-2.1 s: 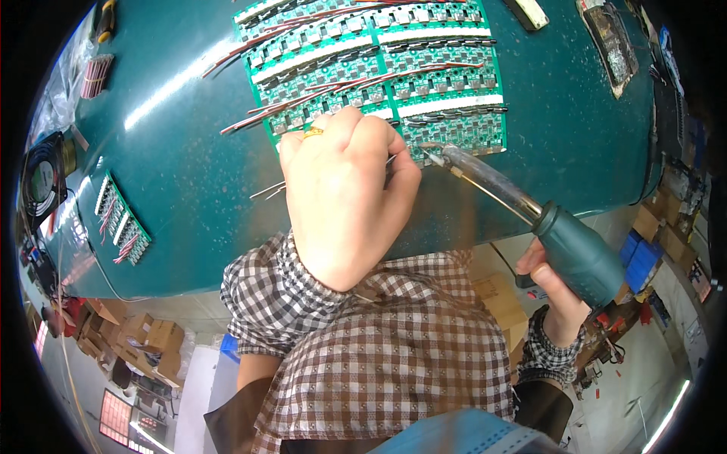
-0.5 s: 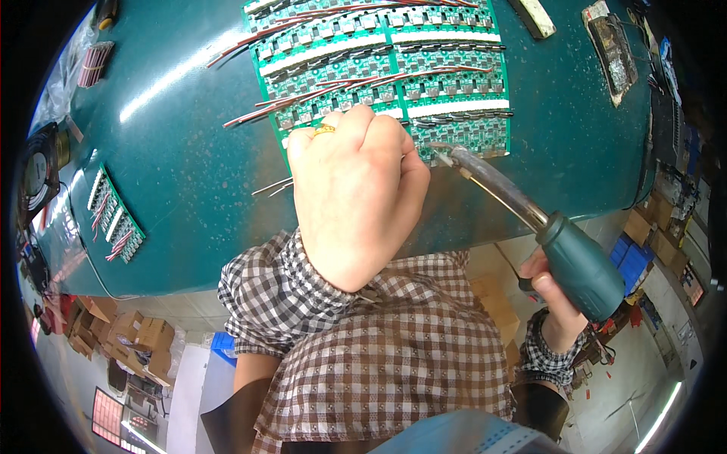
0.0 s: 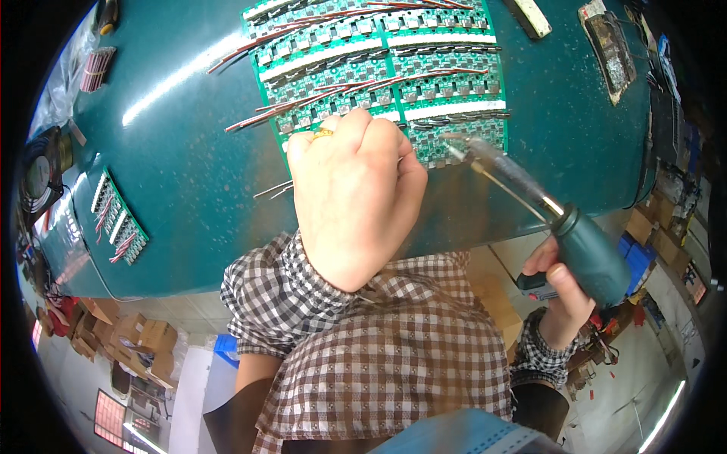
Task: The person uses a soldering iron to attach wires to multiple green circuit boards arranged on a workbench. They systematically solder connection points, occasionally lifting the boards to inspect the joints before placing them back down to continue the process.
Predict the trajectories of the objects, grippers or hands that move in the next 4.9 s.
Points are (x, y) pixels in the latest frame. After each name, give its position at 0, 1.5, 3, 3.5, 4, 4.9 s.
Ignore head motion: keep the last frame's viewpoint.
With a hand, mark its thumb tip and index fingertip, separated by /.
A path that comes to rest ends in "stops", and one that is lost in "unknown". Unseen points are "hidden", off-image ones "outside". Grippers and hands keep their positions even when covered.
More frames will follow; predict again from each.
teal soldering gun with orange trigger: (574, 232) (625, 183) (623, 177) (623, 176) (626, 179) (680, 223)
large green circuit board panel with wires: (443, 65) (524, 42) (523, 61) (520, 65) (514, 73) (532, 95)
left hand: (395, 158)/(398, 157) outside outside outside outside (518, 256)/(520, 199)
right hand: (552, 269)/(554, 221) (628, 200)/(612, 181) (625, 195)/(608, 177) (624, 196)/(608, 177) (627, 200)/(610, 176) (631, 206)/(659, 194)

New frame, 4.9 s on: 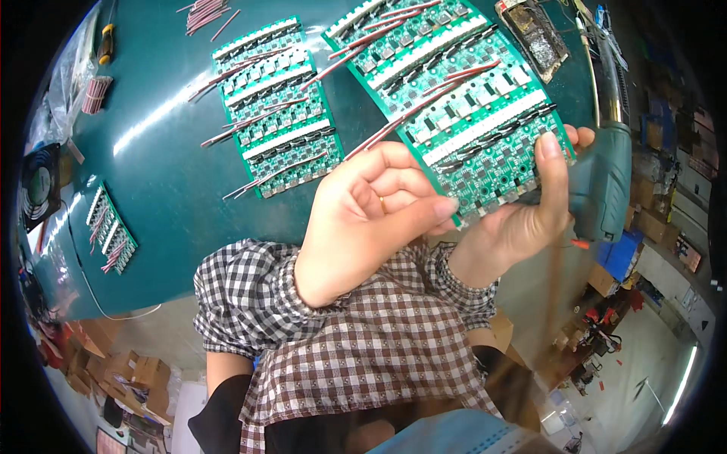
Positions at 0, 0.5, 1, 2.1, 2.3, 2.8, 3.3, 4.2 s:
teal soldering gun with orange trigger: (611, 148) (604, 145) (610, 151) (601, 150) (600, 148) (599, 150) (601, 153) (597, 167)
large green circuit board panel with wires: (446, 85) (443, 87) (440, 84) (434, 80) (432, 78) (431, 78) (430, 83) (406, 79)
left hand: (438, 213)/(433, 166) (429, 199)/(429, 169) (434, 194)/(428, 164) (417, 187)/(421, 171) (418, 185)/(420, 176) (414, 181)/(418, 169) (412, 173)/(418, 171) (387, 145)/(388, 150)
right hand: (546, 146)/(582, 132) (546, 145)/(576, 131) (540, 144)/(575, 132) (532, 143)/(571, 133) (529, 139)/(568, 130) (530, 138)/(568, 130) (530, 138)/(567, 132) (543, 158)/(571, 147)

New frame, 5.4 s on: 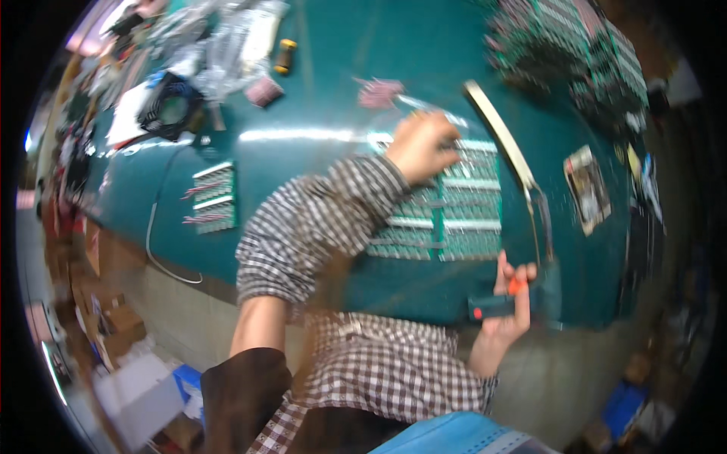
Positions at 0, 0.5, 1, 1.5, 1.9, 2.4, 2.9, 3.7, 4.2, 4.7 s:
teal soldering gun with orange trigger: (549, 277) (544, 277) (542, 280) (542, 274) (527, 320) (514, 326) (506, 329) stops
left hand: (453, 159)/(452, 140) (441, 143)/(446, 132) (448, 148)/(444, 136) (443, 161)/(443, 141) (417, 251)/(422, 244) (422, 250)/(423, 246) stops
right hand: (521, 286)/(529, 270) (515, 294)/(525, 276) (512, 294)/(522, 278) (518, 295)/(527, 276) (516, 345)/(511, 314) (494, 351)/(496, 326) (483, 351)/(486, 330) (477, 352)/(487, 328) (475, 348)/(485, 327) (480, 347)/(485, 329)

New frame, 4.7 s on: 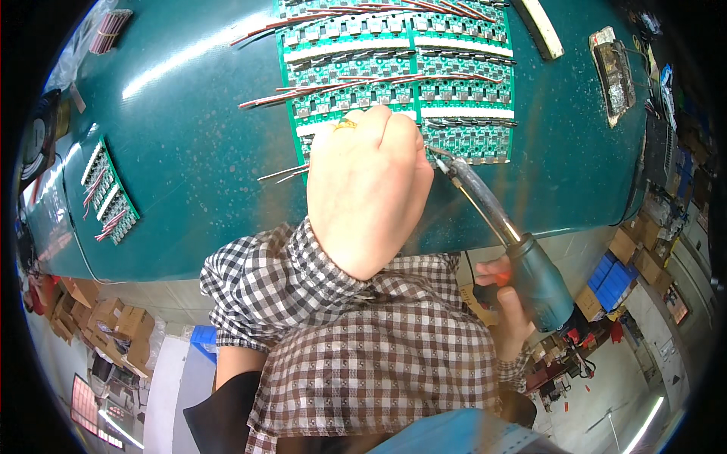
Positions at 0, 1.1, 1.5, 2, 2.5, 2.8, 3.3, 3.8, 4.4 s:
teal soldering gun with orange trigger: (528, 255) (525, 259) (521, 264) (518, 266) (529, 264) (538, 259) (552, 246) (586, 206) (593, 205)
large green circuit board panel with wires: (465, 67) (465, 67) (465, 67) (465, 67) (465, 67) (465, 67) (465, 67) (465, 67) (445, 62)
left hand: (409, 153)/(407, 146) (408, 151)/(406, 146) (409, 152)/(407, 146) (409, 152)/(407, 146) (408, 150)/(406, 145) (409, 151)/(408, 146) (408, 151)/(407, 146) (358, 88)/(387, 46) (445, 16)/outside
right hand: (504, 289)/(502, 250) (486, 294)/(505, 254) (481, 293)/(495, 264) (477, 293)/(493, 267) (494, 292)/(498, 265) (516, 294)/(509, 255) (539, 282)/(528, 241) (591, 232)/(566, 204) (595, 235)/(576, 202)

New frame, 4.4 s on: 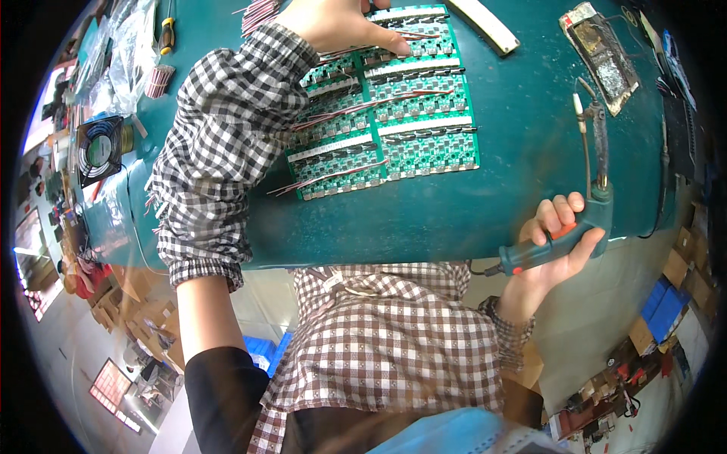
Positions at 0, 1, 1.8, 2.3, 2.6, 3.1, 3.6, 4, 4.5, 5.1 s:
teal soldering gun with orange trigger: (598, 204) (664, 258) (650, 255) (650, 253) (647, 248) (643, 242) (639, 238) (636, 235) (631, 227) (619, 196)
large green circuit board panel with wires: (417, 86) (458, 136) (460, 148) (462, 150) (462, 149) (461, 149) (463, 151) (465, 149) (465, 143) (423, 80)
left hand: (401, 47)/(369, 11) (337, 137)/(334, 99) (332, 143)/(339, 102) (337, 142)/(341, 105) (336, 141)/(339, 104) (333, 142)/(337, 103) (335, 141)/(339, 101) (339, 139)/(339, 100) (350, 129)/(347, 96) (395, 23)/(398, 2)
right hand: (604, 238)/(577, 203) (648, 307)/(645, 241) (634, 313)/(628, 245) (634, 311)/(628, 246) (632, 307)/(623, 241) (632, 300)/(621, 236) unknown

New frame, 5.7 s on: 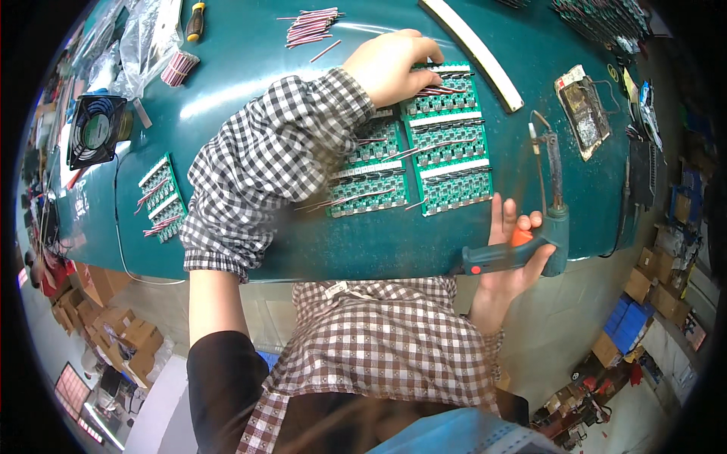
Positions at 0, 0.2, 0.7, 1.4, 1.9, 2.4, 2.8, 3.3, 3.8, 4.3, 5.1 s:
teal soldering gun with orange trigger: (556, 222) (547, 213) (536, 212) (539, 212) (543, 209) (568, 236) (550, 252) (544, 260) (531, 261) (523, 264) (521, 266)
short red and white wire: (326, 51) (326, 51) (326, 51) (326, 51) (326, 51) (343, 46) (405, 193) stops
left hand: (436, 77)/(435, 57) (430, 71)/(431, 52) (409, 77)/(399, 58) (384, 96)/(381, 60) (349, 97)/(337, 58) (334, 59)/(328, 54) (395, 194)/(394, 188) (406, 195)/(403, 193) stops
right hand: (551, 250)/(533, 222) (546, 246)/(526, 218) (538, 243)/(513, 216) (541, 236)/(518, 213) (545, 235)/(521, 210) (563, 265)/(542, 230) (545, 284)/(528, 247) (537, 286)/(523, 257) (524, 287)/(511, 261) (518, 288)/(506, 264) (509, 290)/(505, 265)

